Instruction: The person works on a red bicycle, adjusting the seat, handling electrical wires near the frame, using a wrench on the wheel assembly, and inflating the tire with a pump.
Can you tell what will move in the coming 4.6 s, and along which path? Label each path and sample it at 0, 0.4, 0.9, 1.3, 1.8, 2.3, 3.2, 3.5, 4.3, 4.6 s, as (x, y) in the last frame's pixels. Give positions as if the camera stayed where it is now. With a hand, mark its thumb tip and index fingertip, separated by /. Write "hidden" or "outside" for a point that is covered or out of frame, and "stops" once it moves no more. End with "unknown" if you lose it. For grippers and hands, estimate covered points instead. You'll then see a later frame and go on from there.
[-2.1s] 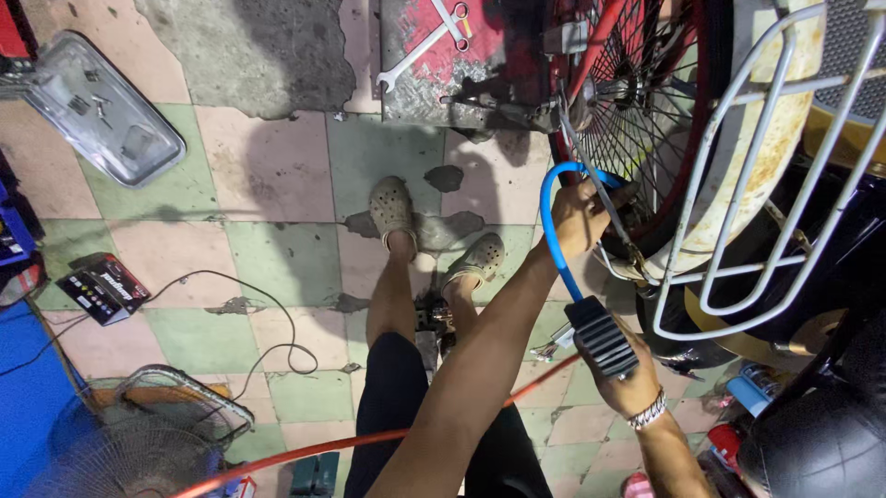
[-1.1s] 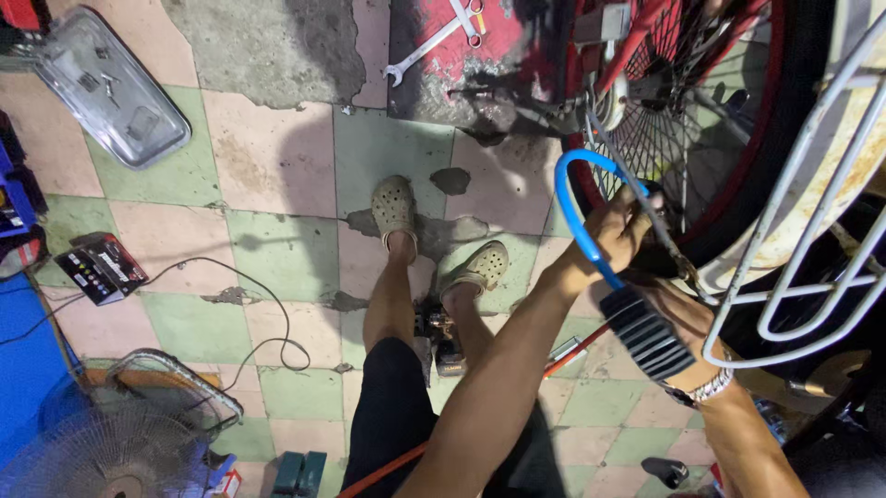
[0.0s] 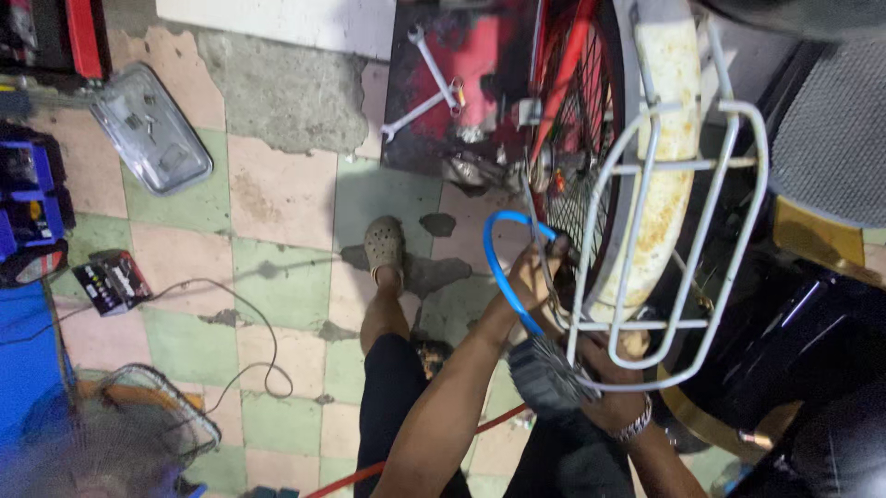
black tire inflator gauge with blue hose: (545, 371) (546, 368) (562, 370) (560, 371) (562, 366) (564, 367) (563, 373) (563, 370) (553, 377) (550, 375)
orange air hose: (367, 473) (329, 477) (329, 464) (334, 466) (348, 466) (349, 464) (340, 475) (354, 468) (363, 465) (360, 462)
left hand: (559, 248)/(558, 259) (546, 253)/(544, 246) (564, 253)/(563, 244) (565, 255)/(566, 238) (564, 240)/(553, 253) (566, 236)/(561, 253) (534, 254)/(528, 240) (568, 245)/(565, 248) (572, 250)/(557, 257) (567, 255)/(557, 253)
right hand: (565, 372)/(569, 334) (552, 370)/(551, 334) stops

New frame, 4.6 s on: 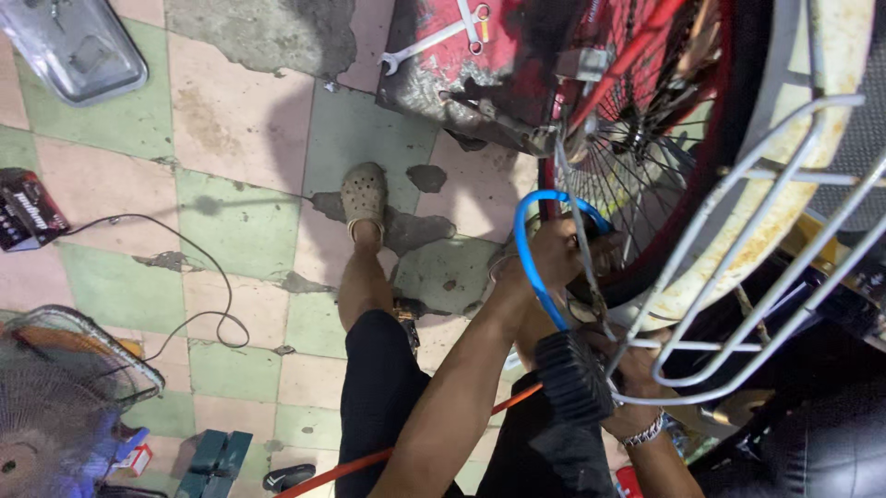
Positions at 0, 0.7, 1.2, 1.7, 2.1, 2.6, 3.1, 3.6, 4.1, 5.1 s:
black tire inflator gauge with blue hose: (573, 375) (574, 374) (568, 371) (572, 373) (584, 392) (584, 392) (584, 387) (580, 389) (575, 395) (566, 367)
orange air hose: (363, 462) (318, 481) (306, 481) (304, 478) (318, 476) (317, 474) (316, 473) (327, 469) (323, 474) (316, 472)
left hand: (602, 246)/(589, 242) (596, 256)/(580, 255) (608, 250)/(581, 261) (610, 249)/(591, 255) (602, 243)/(587, 244) (607, 271)/(597, 260) (568, 241)/(569, 228) (605, 242)/(602, 240) (607, 250)/(594, 250) (614, 246)/(586, 267)
right hand: (573, 371)/(589, 334) (569, 367)/(581, 347) (569, 357)/(578, 346) (555, 355)/(564, 345) (547, 362)/(554, 352) (552, 360)/(559, 350) (556, 358)/(562, 349) (565, 357)/(569, 349) (569, 360)/(557, 360) (567, 356)/(581, 343)

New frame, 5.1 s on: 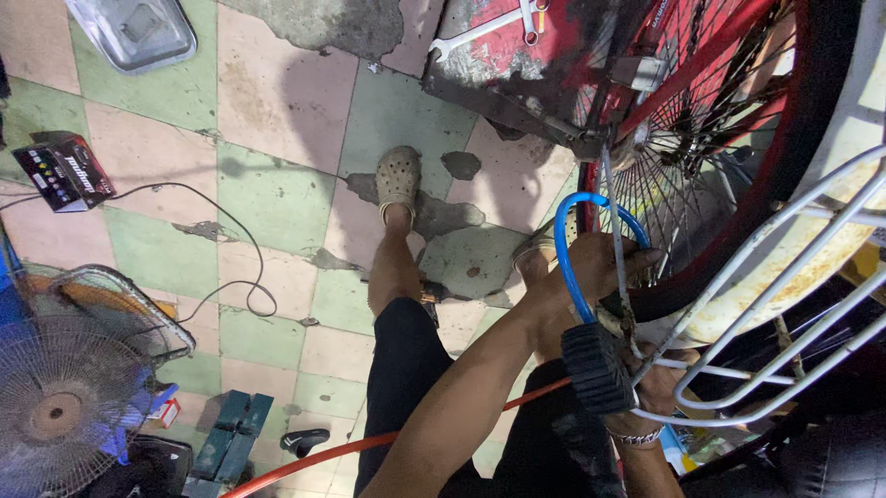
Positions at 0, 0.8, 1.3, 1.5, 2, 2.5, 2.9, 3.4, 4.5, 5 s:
black tire inflator gauge with blue hose: (598, 368) (606, 362) (613, 408) (555, 391) (349, 442) outside outside (163, 454) outside hidden
orange air hose: (357, 445) (351, 451) (356, 463) (316, 456) outside outside outside outside outside hidden
left hand: (657, 256)/(624, 272) (653, 261)/(627, 274) (602, 235)/(604, 227) (514, 252)/(487, 227) (251, 480)/(266, 445) outside outside outside outside unknown
right hand: (600, 358)/(615, 346) (597, 352)/(615, 351) (628, 356)/(607, 334) (555, 402)/(564, 362) outside/(421, 456) outside outside/(297, 497) outside/(270, 450) outside outside

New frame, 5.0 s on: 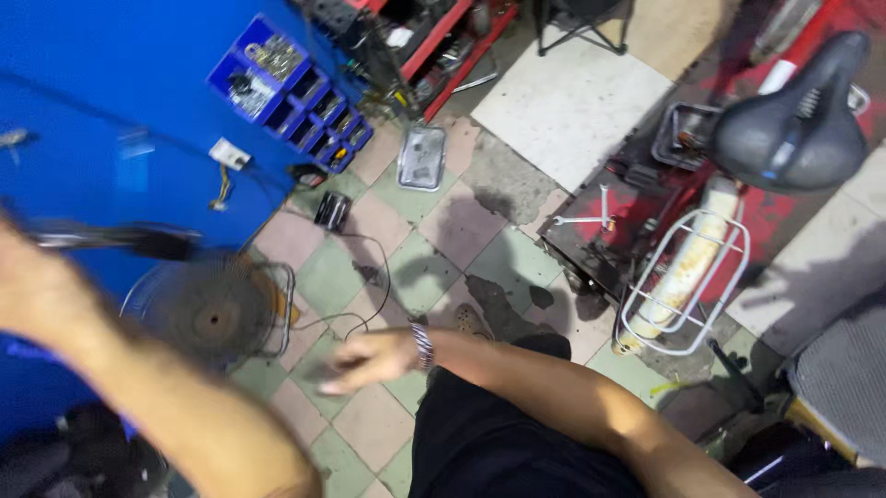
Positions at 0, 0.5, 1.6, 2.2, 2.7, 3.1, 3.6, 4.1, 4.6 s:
silver combination wrench: (583, 221) (583, 221) (588, 205) (579, 205) (550, 212) (555, 238) (561, 275) (562, 282) hidden
silver combination wrench: (605, 206) (605, 206) (604, 213) (591, 202) (586, 214) (618, 235) (618, 254) (620, 262) (625, 252)
right hand: (334, 377)/(331, 378) (572, 320)/(572, 316) (594, 242)/(615, 243) (579, 229)/(579, 229) (564, 240)/(567, 240) (589, 261)/(602, 263) (705, 216)/(735, 215) (705, 230)/(719, 239) (691, 217)/(711, 222)

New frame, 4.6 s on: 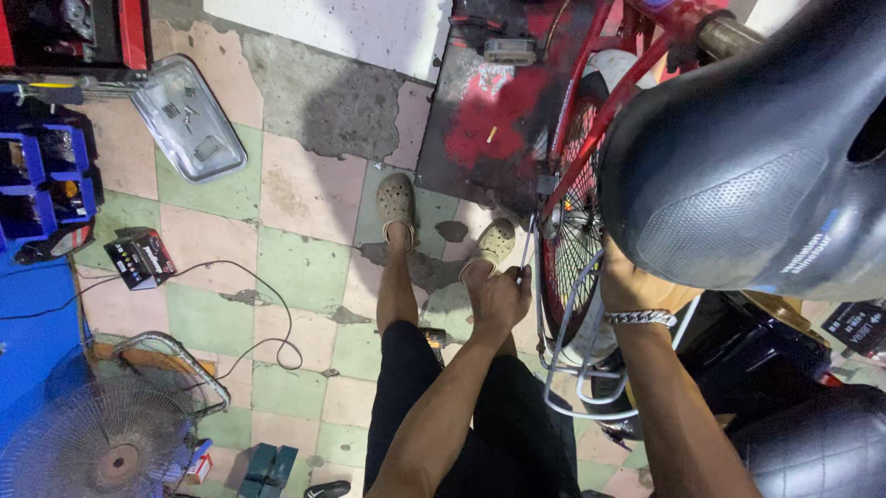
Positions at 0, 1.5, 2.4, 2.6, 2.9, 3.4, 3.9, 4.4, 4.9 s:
silver combination wrench: (526, 249) (504, 250) (523, 252) (524, 246) (526, 238) (529, 221) (534, 201) (514, 158) (499, 127)
left hand: (529, 272)/(521, 278) (488, 199)/(480, 208) (525, 247)/(518, 283) (522, 241)/(520, 274) (523, 223)/(521, 247) (536, 204)/(527, 205) (537, 201)/(530, 212) (541, 78)/(518, 104) (514, 112)/(503, 123)
right hand: (610, 226)/(642, 217) (633, 207)/(649, 183) (604, 222)/(624, 206) (601, 223)/(623, 212) (596, 229)/(636, 198) (599, 210)/(624, 189) (619, 206)/(637, 201) (612, 238)/(628, 227) (630, 226)/(639, 214)

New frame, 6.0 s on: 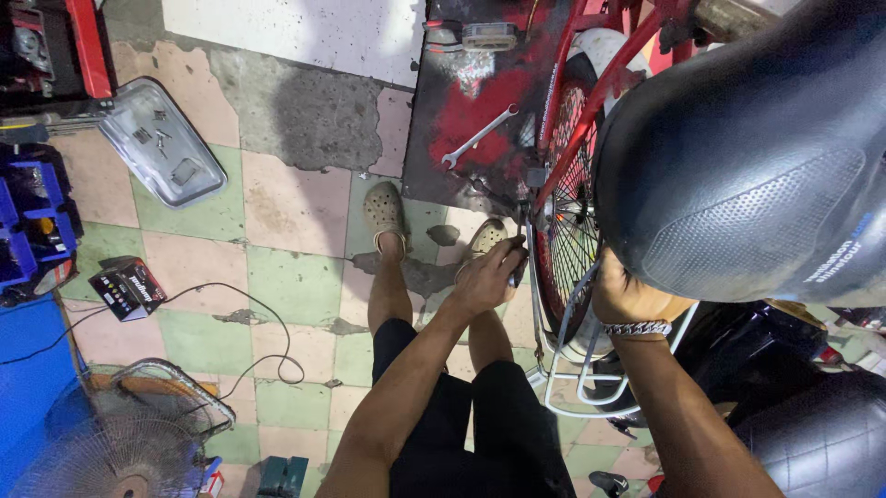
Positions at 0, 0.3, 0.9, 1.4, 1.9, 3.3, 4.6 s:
silver combination wrench: (521, 242) (524, 237) (488, 166) (456, 100) (735, 408) (612, 237) hidden
left hand: (514, 271)/(522, 252) (515, 274)/(524, 253) (507, 128)/(497, 136) (463, 108)/(455, 112) (722, 488)/(705, 453) (680, 252)/(642, 241) (714, 247)/(671, 202)
right hand: (612, 240)/(620, 231) (611, 241)/(614, 226) (608, 253)/(610, 232) (606, 261)/(629, 240) (697, 405)/(663, 411) (610, 268)/(612, 266) (594, 237)/(602, 215)

